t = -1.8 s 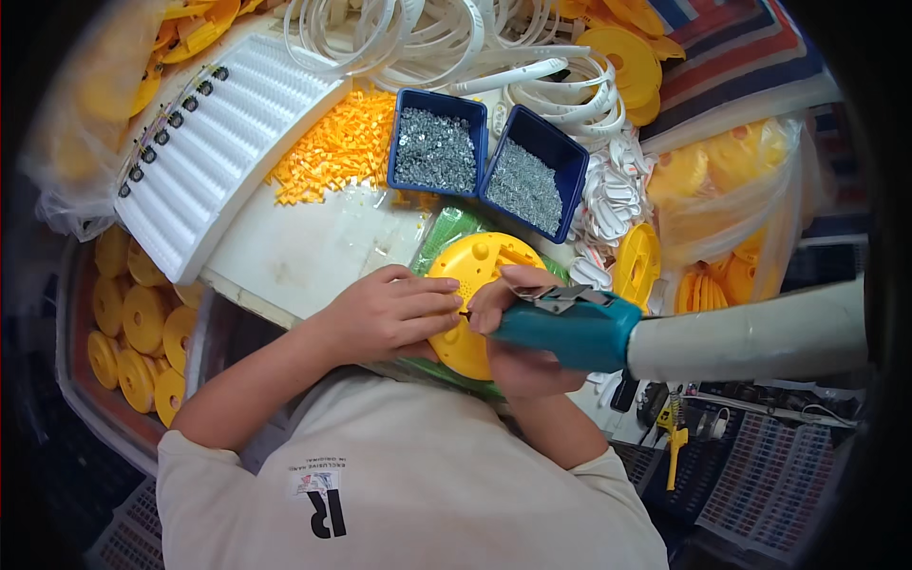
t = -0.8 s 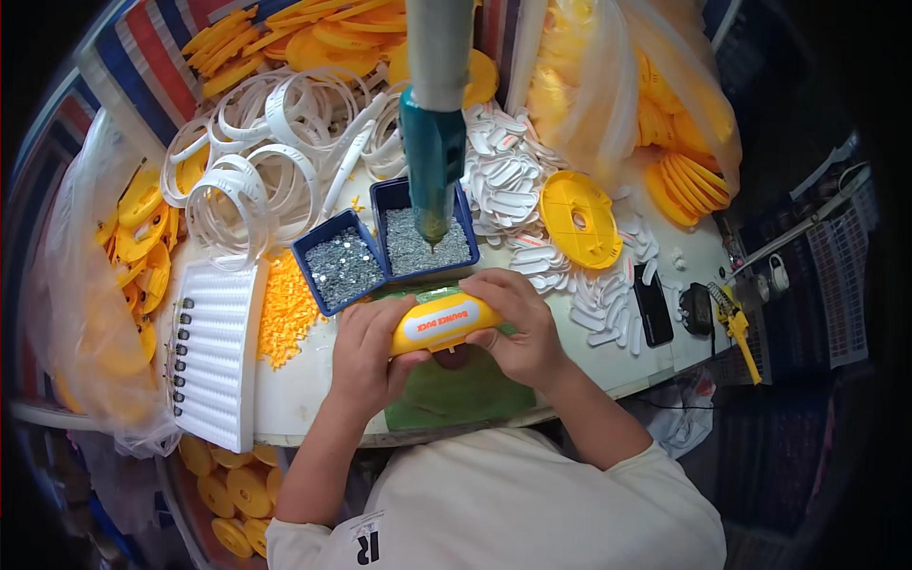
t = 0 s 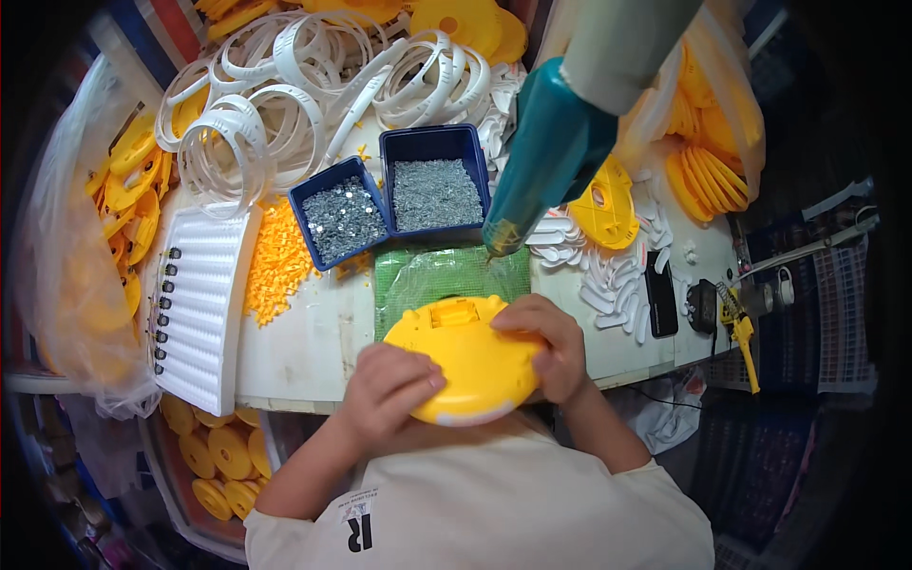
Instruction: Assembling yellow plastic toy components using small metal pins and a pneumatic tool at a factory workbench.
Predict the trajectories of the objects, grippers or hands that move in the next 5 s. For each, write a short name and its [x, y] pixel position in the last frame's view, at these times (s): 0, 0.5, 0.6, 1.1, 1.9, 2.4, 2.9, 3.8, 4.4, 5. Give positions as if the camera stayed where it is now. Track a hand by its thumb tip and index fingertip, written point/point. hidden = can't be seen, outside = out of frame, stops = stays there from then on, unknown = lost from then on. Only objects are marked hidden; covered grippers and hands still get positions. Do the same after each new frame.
assembled round yellow toy: [465, 359] [452, 355] [451, 354] [455, 325] [141, 411] [248, 472] [267, 453] [201, 506] hidden hidden
left hand: [440, 404]/[440, 379] [416, 283]/[423, 286] [418, 285]/[425, 295] [435, 350]/[412, 291] [165, 460]/[158, 435] [268, 474]/[257, 483] [286, 441]/[272, 446] [151, 288]/[148, 276] [131, 252]/[133, 251] [270, 365]/[267, 367]
right hand: [527, 354]/[496, 316] [472, 280]/[457, 280] [470, 282]/[456, 283] [473, 349]/[483, 283] [473, 292]/[458, 276] [409, 352]/[392, 349] [402, 357]/[391, 355] [396, 373]/[389, 368] [385, 385]/[385, 375] [457, 319]/[449, 313]

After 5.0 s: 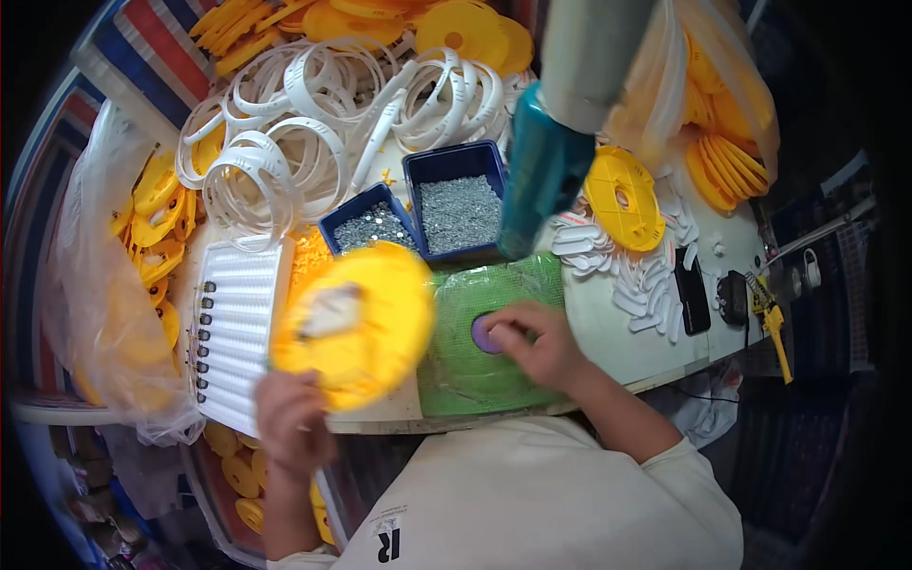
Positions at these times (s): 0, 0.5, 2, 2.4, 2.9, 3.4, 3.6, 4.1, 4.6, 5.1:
teal pneumatic screwdriver: [542, 171] [542, 171] [525, 267] [582, 197] [562, 171] stops
yellow toy base shell with motor: [353, 328] [507, 346] [508, 346] [508, 346] [508, 346] [488, 343] [496, 340] [496, 340] [503, 346] [502, 347]
left hand: [314, 396]/[311, 399] [458, 402]/[466, 396] [463, 266]/[461, 253] [452, 261]/[453, 229] [435, 374]/[434, 343] [419, 356]/[425, 341] [422, 349]/[426, 332] [426, 344]/[424, 320] [438, 363]/[451, 338] [430, 363]/[452, 340]
right hand: [494, 341]/[486, 334] [547, 276]/[553, 236] [502, 278]/[516, 196] [557, 236]/[566, 182] [574, 304]/[573, 275] [512, 327]/[502, 298] [451, 372]/[440, 346] [451, 358]/[444, 334] [506, 360]/[498, 327] [569, 253]/[563, 241]

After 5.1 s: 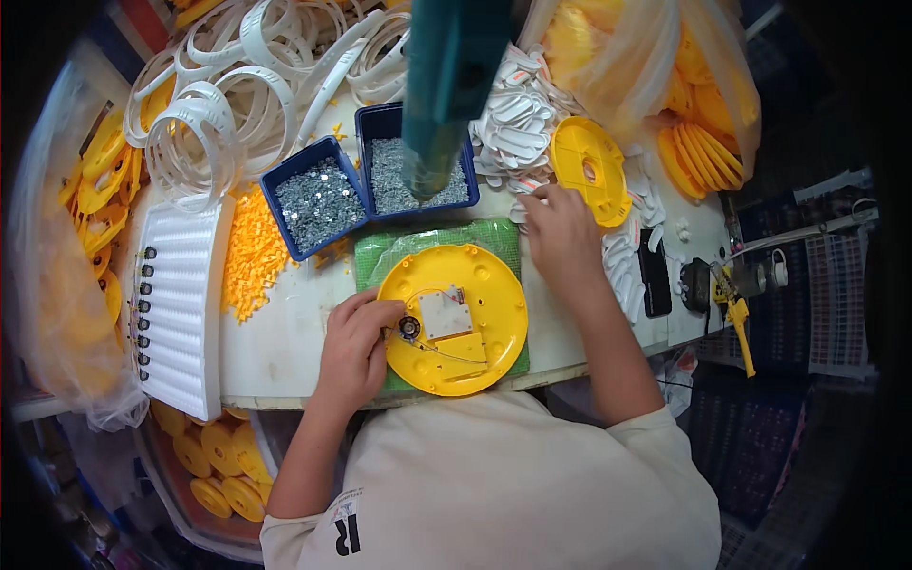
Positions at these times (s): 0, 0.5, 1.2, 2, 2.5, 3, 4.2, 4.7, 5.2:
yellow toy base shell with motor: [452, 319] [452, 319] [452, 319] [497, 323] stops
yellow cover disc with center hole: [590, 171] [590, 171] [590, 171] [649, 237] [426, 343] [368, 350] [409, 342] [416, 312] [390, 329]
white plastic ring: hidden hidden hidden hidden hidden hidden [645, 19] [436, 318] [412, 350]
small white label piece: hidden [488, 221] [432, 248] hidden hidden hidden hidden hidden hidden
right hand: [529, 223]/[523, 209] [504, 223]/[503, 214] [458, 253]/[450, 238] [672, 294]/[678, 282] [655, 258]/[634, 245] [371, 36]/[358, 31] [640, 105]/[645, 99] [514, 376]/[511, 375] [502, 280]/[490, 247]

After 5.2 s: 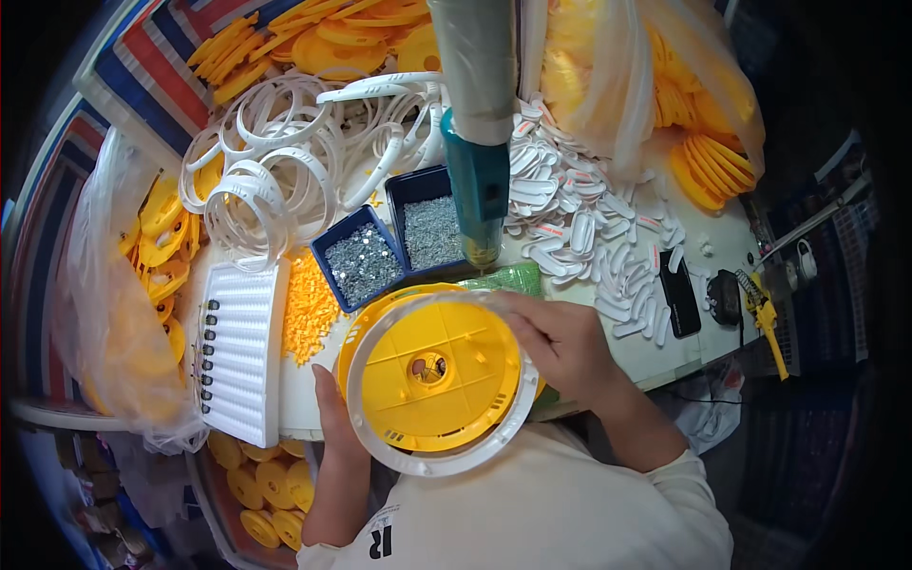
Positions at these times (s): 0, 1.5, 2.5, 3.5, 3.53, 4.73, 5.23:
yellow toy base shell with motor: [504, 353] [504, 353] [504, 353] [469, 359] [469, 361] [484, 349] [468, 345]
yellow cover disc with center hole: [428, 369] [426, 358] [446, 366] [489, 353] [488, 354] [498, 385] hidden
white plastic ring: [442, 383] [428, 358] [449, 367] hidden hidden hidden hidden
left hand: [308, 364]/[368, 329] [344, 345]/[362, 333] [366, 353]/[384, 343] [426, 369]/[421, 341] [426, 369]/[422, 341] [453, 392]/[435, 348] [430, 397]/[442, 370]
right hand: [514, 318]/[502, 291] [495, 377]/[485, 359] [532, 323]/[509, 339] [501, 365]/[500, 336] [501, 366]/[499, 336] [544, 327]/[528, 307] [524, 385]/[517, 360]

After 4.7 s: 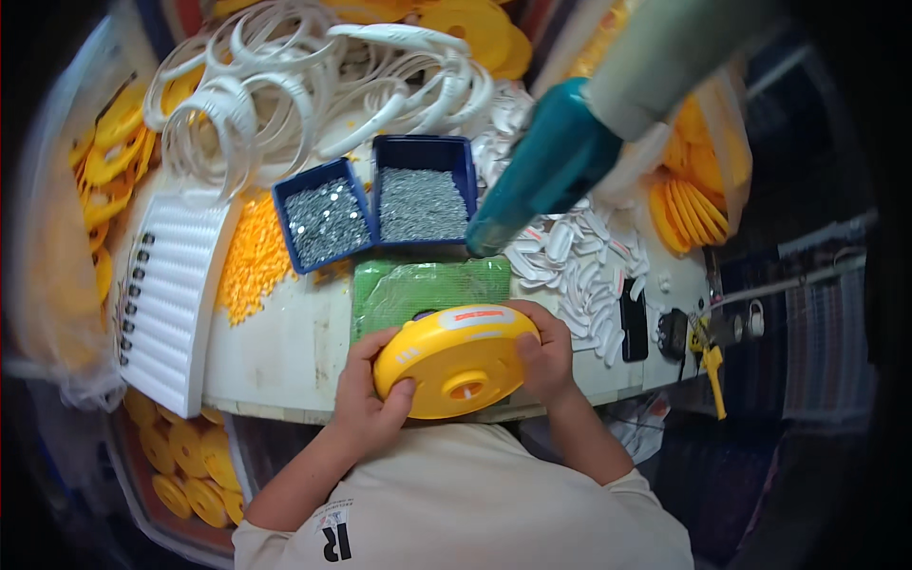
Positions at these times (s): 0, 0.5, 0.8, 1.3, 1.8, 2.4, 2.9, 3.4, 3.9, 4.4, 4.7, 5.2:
yellow toy base shell with motor: [453, 342] [431, 333] stops
left hand: [409, 381]/[397, 330] [379, 382]/[400, 356] [388, 387]/[402, 368] [388, 331]/[394, 298] [399, 223]/[392, 213] [372, 277]/[379, 266] [392, 362]/[397, 350] [393, 264]/[401, 249] [403, 218]/[401, 212] [391, 272]/[388, 269] [382, 290]/[391, 272] [400, 219]/[396, 209]
right hand: [521, 330]/[498, 305] [480, 384]/[480, 358] [472, 330]/[475, 321] [449, 212]/[449, 203] [445, 224]/[450, 220] [468, 326]/[470, 319] [464, 244]/[468, 235] [441, 214]/[444, 208] [435, 214]/[440, 205] [435, 214]/[439, 204] [443, 210]/[444, 203] [471, 262]/[469, 259]

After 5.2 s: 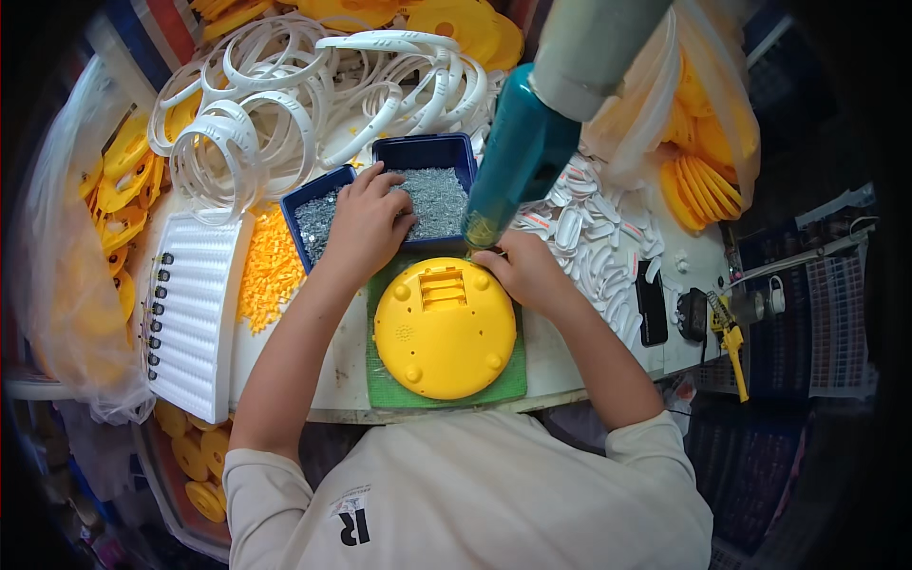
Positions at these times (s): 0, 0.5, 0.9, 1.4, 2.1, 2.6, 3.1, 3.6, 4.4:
left hand: [408, 218]/[404, 209] [403, 229]/[398, 221] [374, 297]/[369, 293] [377, 328]/[376, 321] [409, 217]/[407, 203] [408, 215]/[406, 207] [388, 342]/[385, 336] [426, 400]/[419, 391] [424, 399]/[418, 367]
right hand: [481, 255]/[479, 252] [485, 262]/[475, 255] [469, 208]/[471, 204] [475, 223]/[477, 216] [518, 324]/[519, 317] [530, 294]/[530, 282] [433, 208]/[436, 203] [479, 248]/[482, 239] [498, 389]/[498, 381]

